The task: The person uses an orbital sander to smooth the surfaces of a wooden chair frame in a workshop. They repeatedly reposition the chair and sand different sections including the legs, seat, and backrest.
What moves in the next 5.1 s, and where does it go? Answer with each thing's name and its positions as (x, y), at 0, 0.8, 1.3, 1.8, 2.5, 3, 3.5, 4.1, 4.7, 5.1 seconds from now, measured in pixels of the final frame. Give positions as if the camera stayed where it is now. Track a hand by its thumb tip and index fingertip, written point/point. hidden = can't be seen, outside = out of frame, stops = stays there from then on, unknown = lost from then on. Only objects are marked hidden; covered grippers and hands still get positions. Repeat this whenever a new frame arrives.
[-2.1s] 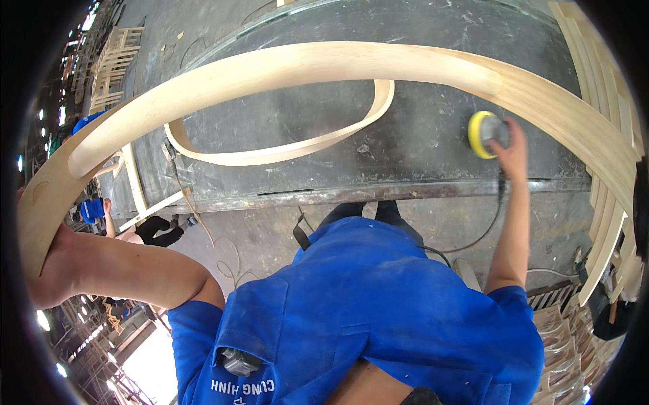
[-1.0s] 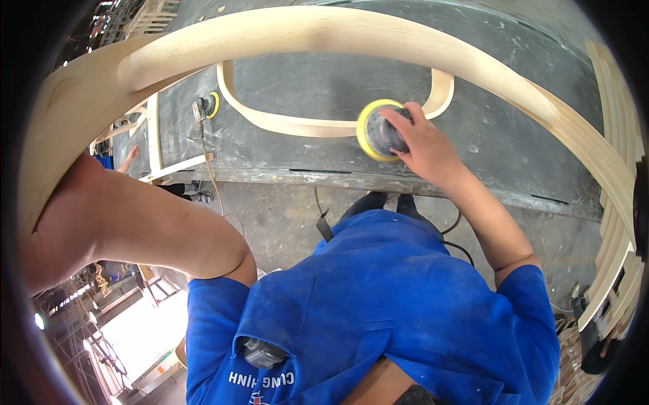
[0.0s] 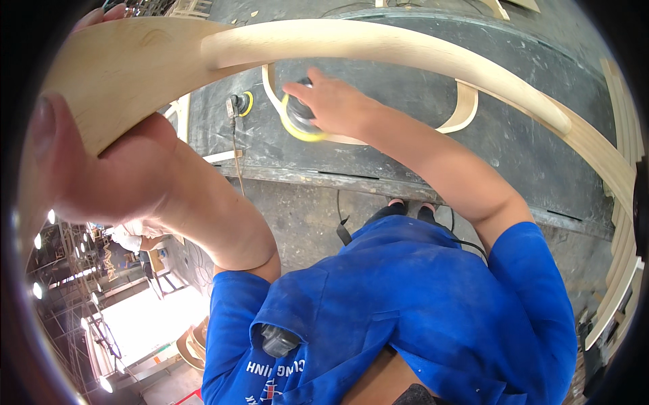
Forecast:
orbital sander with yellow pad: (304, 111) (345, 132) (322, 124) (345, 128) (432, 139) (381, 132) (484, 158) (561, 172) (561, 163) (561, 156)
wooden chair back frame: (390, 44) (393, 38) (397, 43) (402, 42) (402, 52) (425, 61) (419, 43) (417, 32) (429, 10) (461, 16)
right hand: (314, 116)/(287, 88) (360, 144)/(335, 111) (334, 134)/(309, 101) (355, 137)/(335, 104) (441, 151)/(440, 115) (390, 150)/(379, 115) (487, 167)/(499, 139) (561, 176)/(576, 166) (516, 79)/(526, 46) (524, 102)/(535, 87)

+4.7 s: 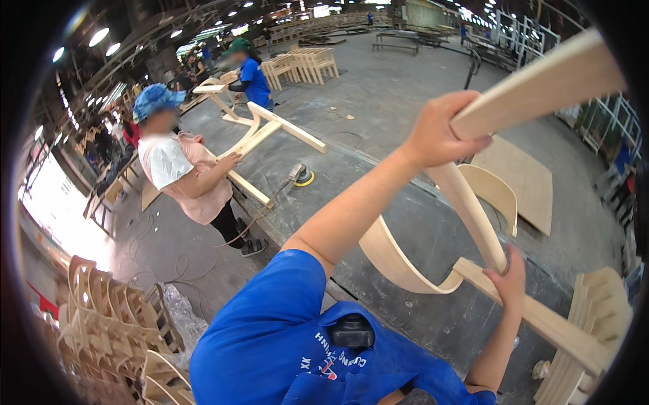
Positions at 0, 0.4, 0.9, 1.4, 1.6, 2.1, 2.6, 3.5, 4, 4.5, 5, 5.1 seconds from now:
orbital sander with yellow pad: (500, 346) (502, 339) (502, 339) (502, 339) (502, 339) (502, 339) (502, 339) (503, 331) (507, 346) (441, 282) (297, 159) (289, 160)
wooden chair back frame: (469, 211) (482, 223) (516, 243) (436, 230) (399, 243) (365, 218) (350, 210) (361, 219) stops
left hand: (488, 144)/(486, 107) (369, 181)/(358, 175) (381, 235)/(389, 246) (317, 179)/(321, 176) (303, 192)/(306, 191) (285, 168)/(287, 171) (281, 179)/(278, 175) (301, 245)/(304, 235) (289, 273)/(289, 264) (278, 240)/(280, 238) (264, 180)/(285, 190) (265, 180)/(286, 193)
right hand: (492, 270)/(509, 252) (490, 286)/(502, 278) (490, 293)/(502, 287) (422, 253)/(428, 253) (394, 256)/(394, 258) (363, 233)/(364, 238) (380, 279)/(383, 280) (490, 334)/(500, 337) (505, 346)/(524, 340) (444, 290)/(459, 273) (304, 167)/(311, 147) (297, 170)/(303, 150)

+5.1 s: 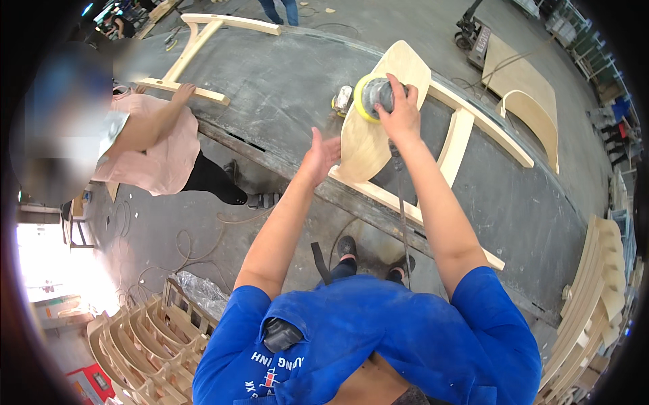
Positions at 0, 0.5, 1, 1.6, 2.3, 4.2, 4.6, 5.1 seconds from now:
orbital sander with yellow pad: (376, 97) (365, 119) (365, 129) (469, 291) (504, 326) (557, 282) stops
left hand: (312, 127)/(347, 138) (313, 127)/(348, 143) (310, 124)/(345, 141) (374, 205)/(371, 196) (475, 273)/(474, 260) (525, 285)/(521, 273) (521, 280)/(518, 268) (512, 274)/(509, 262)
right hand: (378, 109)/(390, 77) (367, 136)/(377, 105) (363, 149)/(369, 119) (461, 300)/(478, 283) (495, 331)/(512, 319) (589, 326)/(591, 331) (576, 318)/(576, 322) (576, 334)/(570, 332)

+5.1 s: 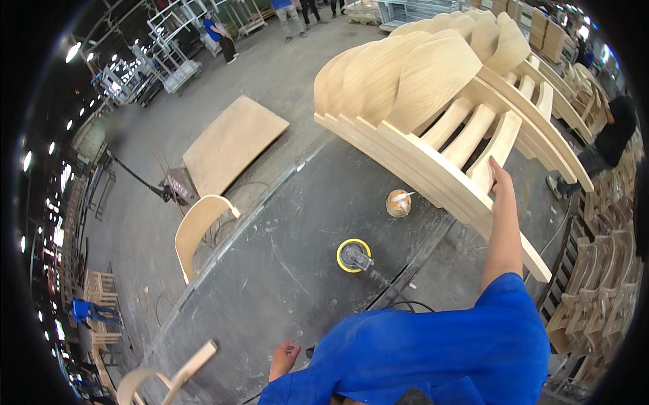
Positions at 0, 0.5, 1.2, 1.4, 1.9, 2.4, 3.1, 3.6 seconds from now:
wooden chair back frame: (495, 154) (523, 157) hidden outside (193, 291) (207, 305) (213, 321) (240, 335)
left hand: (300, 348)/(292, 341) (295, 338)/(289, 334) (249, 295)/(250, 283) (200, 301)/(202, 281) (229, 353)/(230, 349) (246, 373)/(252, 368) (207, 389)/(198, 393) outside/(120, 402)
right hand: (490, 155)/(487, 162) (486, 157)/(484, 161) (492, 232)/(497, 221) (420, 262)/(431, 243) (258, 311)/(257, 297) (251, 332)/(243, 319) (261, 327)/(253, 313) (266, 333)/(251, 324)

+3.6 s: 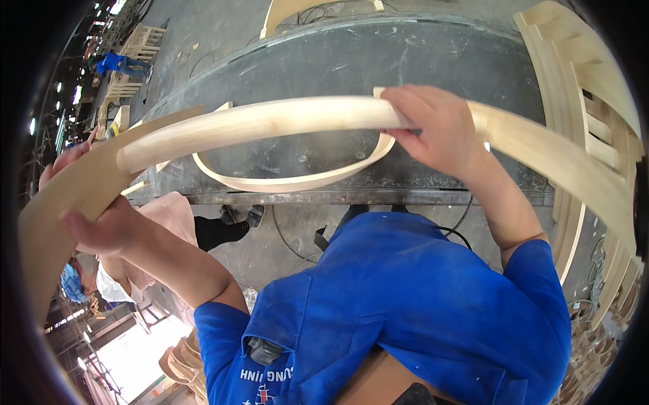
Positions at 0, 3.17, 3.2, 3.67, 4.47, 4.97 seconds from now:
orbital sander with yellow pad: hidden (379, 128) (371, 131) (312, 141) (315, 149) (295, 144)
wooden chair back frame: (299, 114) (295, 78) (294, 78) (274, 88) (278, 88) (273, 94)
right hand: (390, 128)/(390, 102) (397, 137)/(383, 103) (390, 139)/(375, 105) (337, 149)/(306, 126) (336, 154)/(302, 143) (318, 148)/(282, 138)

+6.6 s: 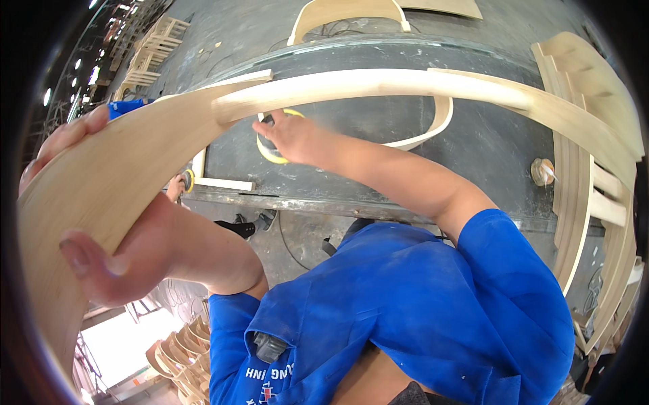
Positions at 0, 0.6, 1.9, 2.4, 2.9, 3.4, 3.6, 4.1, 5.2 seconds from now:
orbital sander with yellow pad: (277, 137) (393, 148) (485, 177) (488, 183) stops
wooden chair back frame: (375, 83) (373, 74) (448, 22) outside (424, 30) outside outside (325, 33) (317, 41)
left hand: (68, 227)/(70, 126) (64, 195)/(60, 126) unknown
right hand: (285, 143)/(264, 126) (407, 161)/(393, 129) (485, 190)/(496, 164) (475, 113)/(501, 78) (429, 50)/(452, 36) outside outside (410, 5)/(379, 0) (447, 28)/outside

